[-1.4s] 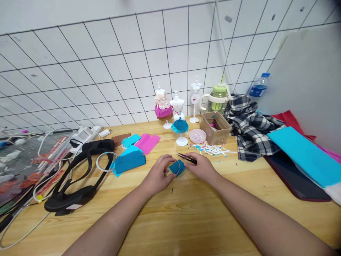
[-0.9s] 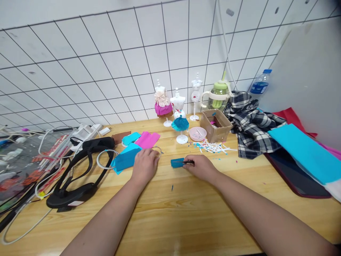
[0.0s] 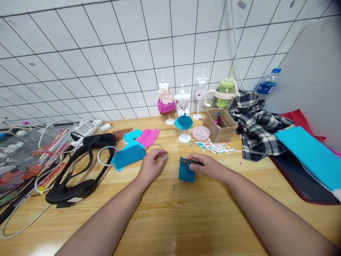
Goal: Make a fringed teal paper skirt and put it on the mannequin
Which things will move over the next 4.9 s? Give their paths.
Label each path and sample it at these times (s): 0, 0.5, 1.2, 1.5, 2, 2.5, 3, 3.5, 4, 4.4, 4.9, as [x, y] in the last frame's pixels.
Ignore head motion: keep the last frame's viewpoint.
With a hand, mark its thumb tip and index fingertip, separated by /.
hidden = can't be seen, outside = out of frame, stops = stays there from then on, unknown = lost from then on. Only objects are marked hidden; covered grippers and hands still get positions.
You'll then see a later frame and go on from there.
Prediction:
black thread snips: [192, 162] [191, 157] [190, 156] [185, 157] stops
thin tape roll: [155, 150] [155, 150] [171, 153] [177, 157] [177, 157] [175, 156] [173, 157] [182, 167] [176, 162] stops
left hand: [167, 157]/[168, 154] [182, 180]/[184, 171] [169, 161]/[169, 164] [175, 167]/[174, 169] [176, 173]/[184, 169] [175, 169]/[183, 165] [175, 168]/[178, 169] [175, 175]/[178, 180] [177, 177]/[182, 176] [177, 177]/[181, 176] [176, 175]/[180, 173]
right hand: [188, 169]/[185, 163] [193, 160]/[190, 157] [188, 158]/[186, 152] [185, 163]/[184, 155] [183, 168]/[182, 155] [187, 165]/[185, 162] [202, 150]/[195, 146] [192, 161]/[185, 161] [184, 168]/[184, 156] [181, 172]/[183, 163] [181, 170]/[186, 159]

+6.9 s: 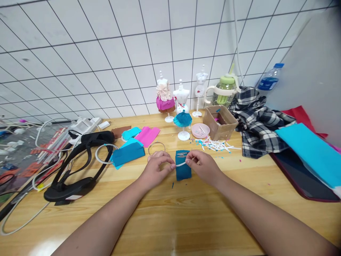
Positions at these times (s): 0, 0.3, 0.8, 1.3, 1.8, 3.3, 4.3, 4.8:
white tape strip: [181, 164] [180, 165] [183, 164] [180, 155] [177, 160] [179, 160] stops
left hand: [177, 164]/[175, 167] [178, 166]/[176, 166] [182, 172]/[179, 176] [169, 161]/[185, 158] [177, 164]/[179, 165] [180, 166]/[182, 169] [175, 164]/[179, 165] [177, 165]/[180, 170]
right hand: [187, 160]/[187, 162] [186, 160]/[186, 163] [188, 157]/[189, 159] [186, 161]/[181, 159] [180, 165]/[176, 165] [183, 163]/[182, 165] [178, 163]/[175, 162] [181, 162]/[183, 164]

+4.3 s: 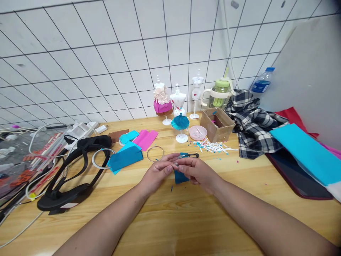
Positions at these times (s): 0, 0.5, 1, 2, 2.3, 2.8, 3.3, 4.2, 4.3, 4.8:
small teal paper piece: [181, 171] [181, 171] [181, 171] [181, 171] [181, 171] [181, 171] [181, 171] [180, 169] [175, 169] [167, 164]
left hand: [173, 167]/[178, 169] [176, 169]/[179, 173] [176, 167]/[175, 175] [174, 165]/[177, 172] [179, 167]/[181, 183] [173, 163]/[182, 174] [177, 169]/[177, 177] [184, 184]/[185, 169] [181, 178]/[177, 170] [174, 169]/[172, 170]
right hand: [177, 166]/[173, 165] [179, 166]/[181, 167] [188, 165]/[188, 166] [187, 164]/[187, 166] [184, 169]/[185, 172] [182, 168]/[184, 170] [185, 165]/[186, 167] [201, 149]/[196, 142] [200, 151]/[197, 150] [205, 156]/[201, 158]

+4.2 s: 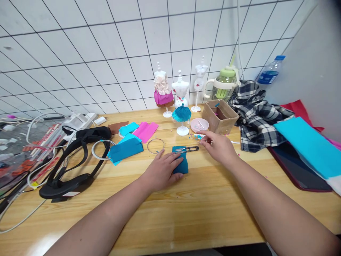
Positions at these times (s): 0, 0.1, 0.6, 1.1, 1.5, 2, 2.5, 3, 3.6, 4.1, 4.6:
small teal paper piece: [181, 160] [175, 160] [168, 156] [167, 155] [167, 157] [171, 157] [176, 154] stops
black thread snips: [188, 149] [188, 149] [188, 149] [188, 149] [188, 149] [195, 142] [209, 141] stops
left hand: [184, 175]/[185, 160] [181, 169]/[177, 162] [174, 161]/[172, 161] [174, 162]/[172, 162] [172, 160]/[174, 156] [173, 163]/[168, 161] [174, 167]/[177, 159] [176, 166]/[178, 167] [173, 161]/[178, 154] [176, 163]/[179, 160] [175, 162]/[176, 164]
right hand: [202, 141]/[197, 134] [201, 143]/[198, 142] [206, 148]/[202, 150] [206, 148]/[200, 150] [202, 144]/[199, 144] [201, 145]/[195, 139] [184, 166]/[181, 166] [182, 169]/[180, 163] [182, 162]/[177, 155] [184, 158]/[178, 151] [182, 166]/[178, 156]

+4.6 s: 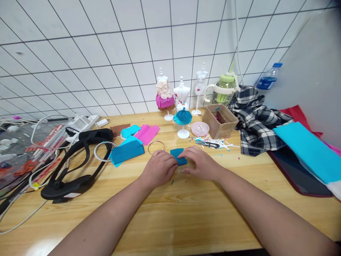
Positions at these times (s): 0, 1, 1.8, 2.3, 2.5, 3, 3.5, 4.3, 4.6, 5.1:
left hand: [176, 165]/[177, 167] [178, 166]/[176, 167] [181, 174]/[180, 171] [175, 169]/[179, 169] [179, 171]/[180, 162] [176, 164]/[179, 157] [177, 162]/[176, 159] [179, 163]/[180, 161] [180, 163]/[180, 164] [183, 163]/[182, 161]
right hand: [182, 169]/[179, 159] [185, 164]/[179, 157] [185, 164]/[178, 154] [185, 171]/[180, 164] [186, 164]/[180, 164] [183, 162]/[180, 159] [183, 160]/[182, 156] [183, 159]/[183, 159] [182, 162]/[180, 155] [182, 163]/[181, 165]

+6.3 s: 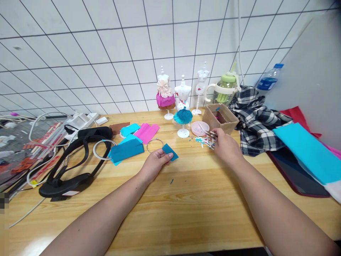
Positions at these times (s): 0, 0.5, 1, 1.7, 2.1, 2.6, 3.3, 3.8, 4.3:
small teal paper piece: [170, 152] [161, 146] [158, 144] [165, 147] [167, 150] [174, 153] [158, 143] [162, 145] [165, 146]
black thread snips: [211, 134] [221, 137] [178, 181] [234, 137] [185, 154] [191, 154] [179, 156] [218, 137] [180, 160]
left hand: [174, 155]/[173, 154] [165, 147]/[164, 146] [162, 145]/[160, 146] [170, 148]/[169, 147] [173, 152]/[173, 150] [178, 158]/[180, 158] [162, 146]/[160, 152] [167, 149]/[167, 148] [170, 149]/[168, 153]
right hand: [217, 139]/[213, 133] [218, 137]/[217, 140] [177, 183]/[169, 180] [240, 144]/[231, 133] [175, 157]/[175, 159] [179, 157]/[181, 159] [182, 156]/[182, 157] [216, 136]/[215, 133] [176, 161]/[176, 164]

